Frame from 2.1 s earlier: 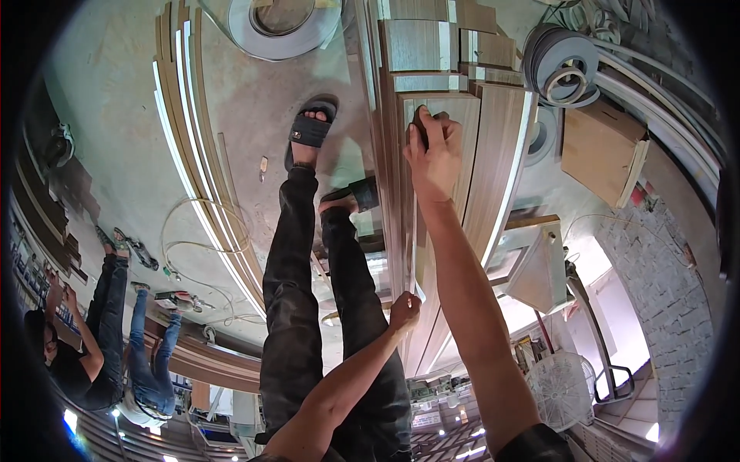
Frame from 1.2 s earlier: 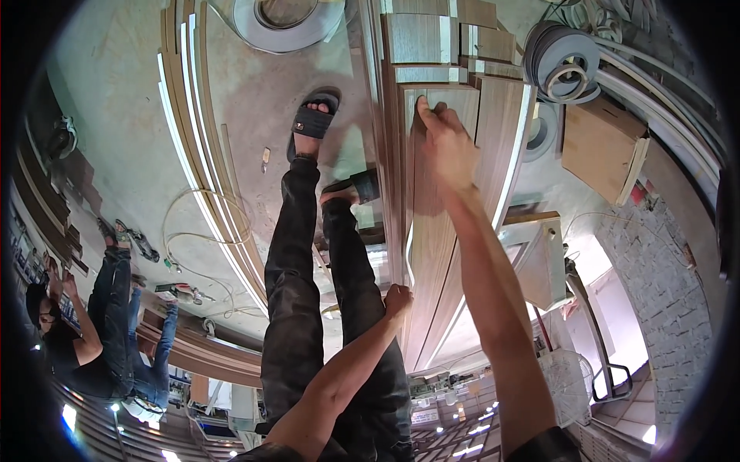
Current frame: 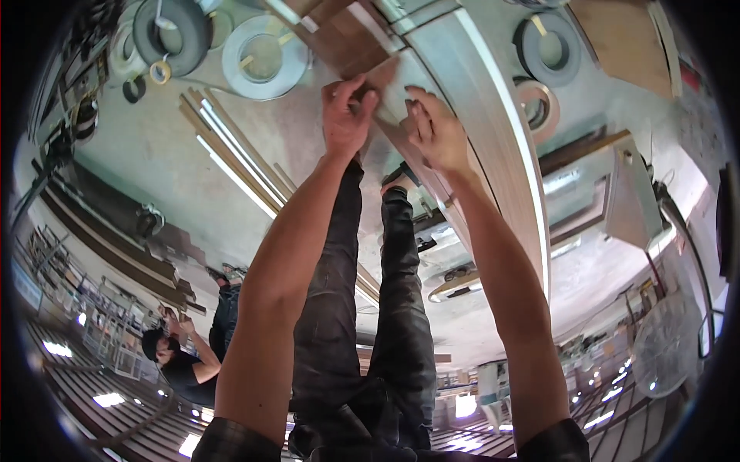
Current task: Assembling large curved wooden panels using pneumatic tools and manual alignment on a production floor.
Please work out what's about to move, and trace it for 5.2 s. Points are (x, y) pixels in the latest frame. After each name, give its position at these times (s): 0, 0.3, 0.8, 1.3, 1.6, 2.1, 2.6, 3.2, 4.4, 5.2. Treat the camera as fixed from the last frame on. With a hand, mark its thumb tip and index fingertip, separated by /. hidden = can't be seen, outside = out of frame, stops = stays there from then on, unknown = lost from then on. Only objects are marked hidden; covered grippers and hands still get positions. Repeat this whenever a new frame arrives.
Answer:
white tape backing strip: hidden hidden (439, 179) (473, 303) (476, 309) (459, 271) (462, 274) (480, 273) (490, 313) (495, 309)
long narrow wood-grain trim strip: (451, 208) (441, 205) (434, 199) (439, 228) (435, 230) (437, 214) stops
left hand: (373, 97)/(363, 78) (368, 92)/(333, 71) (405, 140)/(385, 140) (394, 124)/(372, 123) (391, 124)/(368, 122) (412, 152)/(404, 130) (429, 233)/(445, 203) (425, 228)/(441, 190) (440, 256)/(471, 242) (473, 290)/(493, 276)
right hand: (409, 127)/(412, 95) (443, 192)/(454, 183) (445, 195)/(451, 188) (486, 311)/(488, 306) (503, 346)/(505, 341) (435, 250)/(457, 229) (435, 246)/(459, 226) (469, 279)/(474, 278) (500, 345)/(503, 340) (497, 304)/(494, 301)

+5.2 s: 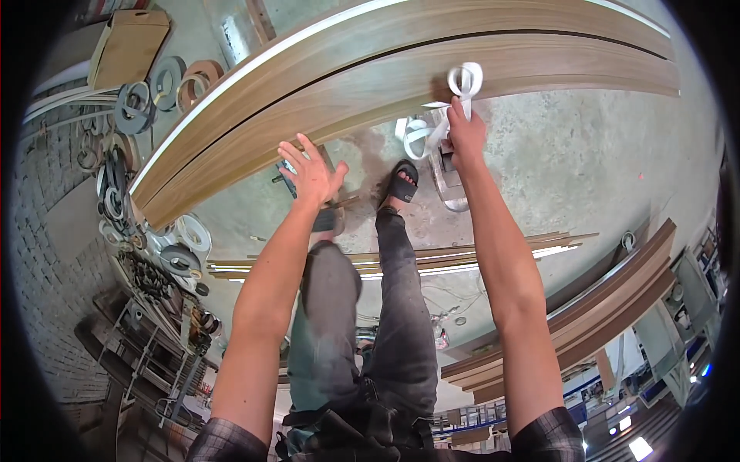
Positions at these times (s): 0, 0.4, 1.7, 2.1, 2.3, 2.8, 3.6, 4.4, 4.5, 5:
white tape backing strip: (439, 121) (600, 116) (698, 153) (675, 149) (664, 144) (579, 122) (700, 141) (596, 167) stops
long narrow wood-grain trim strip: (341, 127) (341, 127) (341, 127) (341, 127) (341, 127) (341, 127) (341, 127) (341, 127) (341, 127) (466, 114)
left hand: (343, 166)/(297, 137) (349, 167)/(298, 139) (444, 146)/(412, 99) (499, 117)/(470, 90) (585, 117)/(569, 83) (581, 125)/(564, 86) (570, 128)/(551, 84) (629, 107)/(620, 80) stops
right hand: (448, 108)/(453, 110) (636, 117)/(629, 121) (713, 171)/(712, 165) (688, 150)/(686, 148) (679, 135)/(677, 131) (614, 112)/(612, 107) (701, 139)/(702, 139) (661, 115)/(655, 109) (661, 98)/(655, 96) (658, 93)/(654, 94)

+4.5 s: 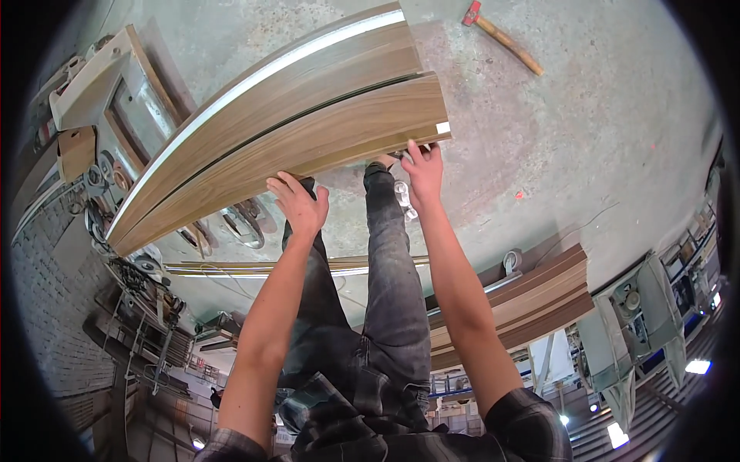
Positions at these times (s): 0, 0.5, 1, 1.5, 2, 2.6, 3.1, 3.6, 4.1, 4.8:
long narrow wood-grain trim strip: (223, 201) (217, 204) (212, 210) (228, 184) (222, 160) (222, 148) (217, 159) stops
left hand: (319, 187)/(280, 172) (322, 188)/(283, 171) (290, 168)/(297, 163) (247, 180)/(262, 179) (205, 192)/(218, 189) (222, 201)/(224, 193) (186, 249)/(195, 247) (205, 248)/(210, 243) (205, 291)/(205, 288) (178, 284)/(181, 281)
right hand: (411, 147)/(425, 135) (417, 135)/(423, 132) (352, 157)/(362, 142) (280, 196)/(275, 188) (246, 199)/(238, 194) (200, 210)/(196, 205) (203, 208)/(199, 205) (180, 226)/(170, 223) (169, 239)/(158, 228) (156, 243)/(146, 236)

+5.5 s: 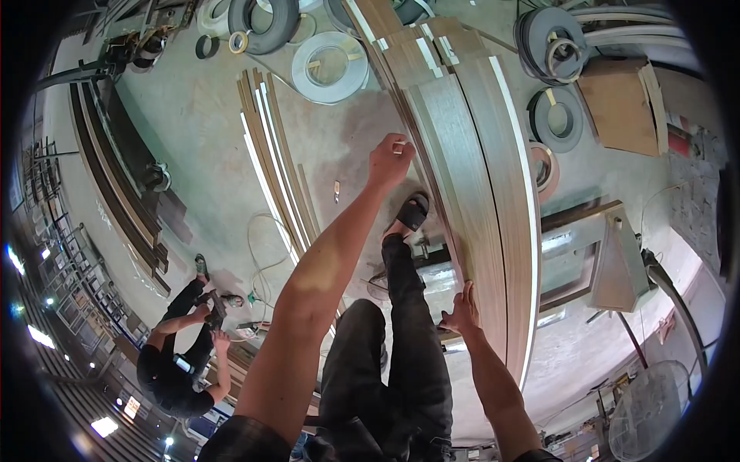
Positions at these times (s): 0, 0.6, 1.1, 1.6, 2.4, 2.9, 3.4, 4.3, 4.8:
long narrow wood-grain trim strip: (464, 271) (463, 259) (464, 257) (466, 256) (466, 261) (463, 267) (464, 266) (467, 259) (465, 254)
left hand: (411, 144)/(403, 137) (416, 108)/(408, 92) (426, 115)/(414, 94) (426, 112)/(413, 94) (424, 108)/(409, 86) (425, 108)/(410, 89) (425, 102)/(412, 88) stops
right hand: (443, 315)/(462, 295) (447, 271)/(461, 269) (462, 244)/(459, 252) (462, 241)/(456, 246) (466, 235)/(470, 229) (446, 213)/(451, 190) (443, 207)/(449, 191) (450, 190)/(450, 179) (456, 195)/(454, 178)

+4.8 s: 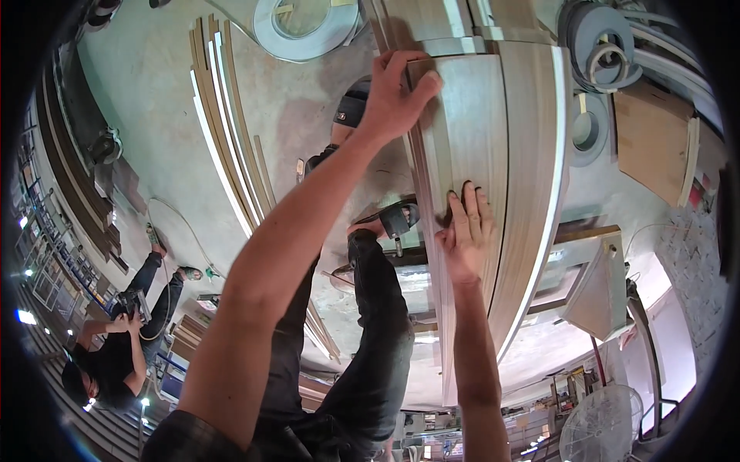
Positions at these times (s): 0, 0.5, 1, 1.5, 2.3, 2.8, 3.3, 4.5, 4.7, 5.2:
long narrow wood-grain trim strip: (447, 271) (466, 298) (420, 237) (420, 237) (420, 237) (420, 237) (420, 237) (448, 401) stops
left hand: (437, 80)/(423, 58) (404, 71)/(403, 48) (398, 62)/(378, 37) (459, 216)/(454, 186) (436, 311)/(456, 285) (443, 353)/(442, 345) (441, 385)/(448, 386) (438, 386)/(443, 388) stops
right hand: (454, 219)/(456, 197) (434, 308)/(458, 295) (434, 281)/(454, 295) (330, 317)/(339, 307) (298, 352)/(295, 344) (382, 399)/(381, 395) (430, 396)/(429, 394) (446, 396)/(442, 399) stops

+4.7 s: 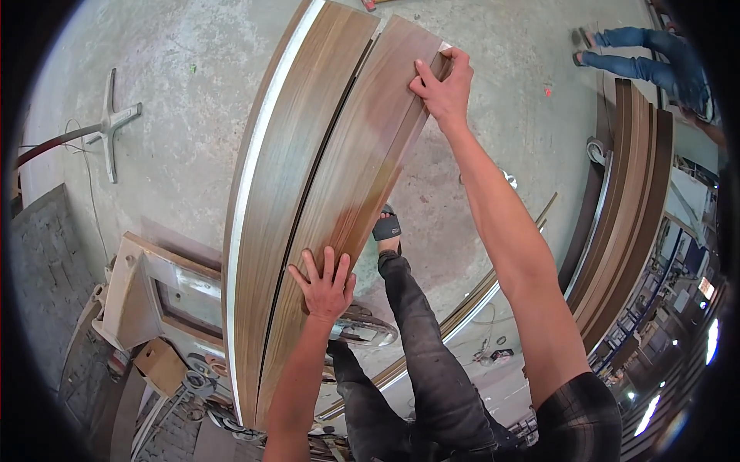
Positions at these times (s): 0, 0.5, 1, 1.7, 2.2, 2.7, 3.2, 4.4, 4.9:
long narrow wood-grain trim strip: (327, 300) (329, 302) (273, 351) stops
left hand: (351, 275)/(345, 254) (349, 278)/(345, 259) (354, 268)/(355, 245) (298, 384)/(287, 386) (357, 405)/(365, 394) (352, 425)/(354, 413) (324, 429)/(324, 426) (291, 438)/(295, 431) (271, 429)/(271, 429)
right hand: (416, 67)/(447, 54) (417, 72)/(447, 56) (442, 107)/(455, 76) (333, 353)/(309, 346) (287, 391)/(277, 395) (281, 380)/(272, 379) (269, 406)/(267, 405) (271, 418)/(266, 418) (273, 419)/(268, 419)

